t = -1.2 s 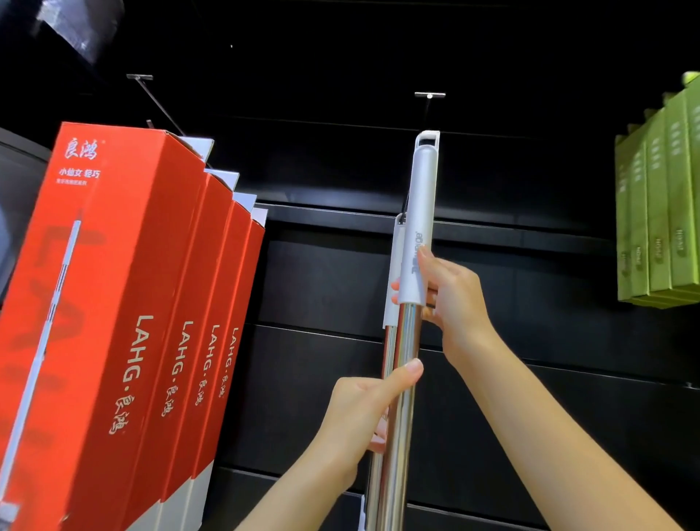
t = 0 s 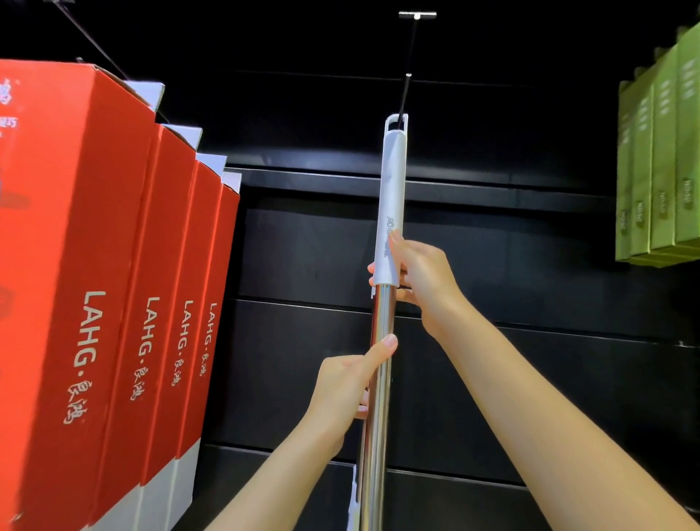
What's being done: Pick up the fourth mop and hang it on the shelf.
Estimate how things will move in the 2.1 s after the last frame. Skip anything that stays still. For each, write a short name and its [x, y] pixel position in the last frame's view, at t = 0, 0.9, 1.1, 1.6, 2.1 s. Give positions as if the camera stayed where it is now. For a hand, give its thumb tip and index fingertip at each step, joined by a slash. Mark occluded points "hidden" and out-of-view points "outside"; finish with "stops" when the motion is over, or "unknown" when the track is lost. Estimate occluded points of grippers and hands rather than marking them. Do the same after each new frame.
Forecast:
mop with steel pole and white grip: [384, 312] [380, 315] [379, 316] [375, 330] [378, 330]
left hand: [390, 343]/[389, 370] [382, 334]/[382, 353] [382, 334]/[382, 352] [391, 476]/[370, 422] [403, 486]/[370, 429]
right hand: [391, 230]/[381, 242] [384, 251]/[379, 263] [384, 255]/[378, 272] [368, 376]/[380, 360] [373, 393]/[380, 370]

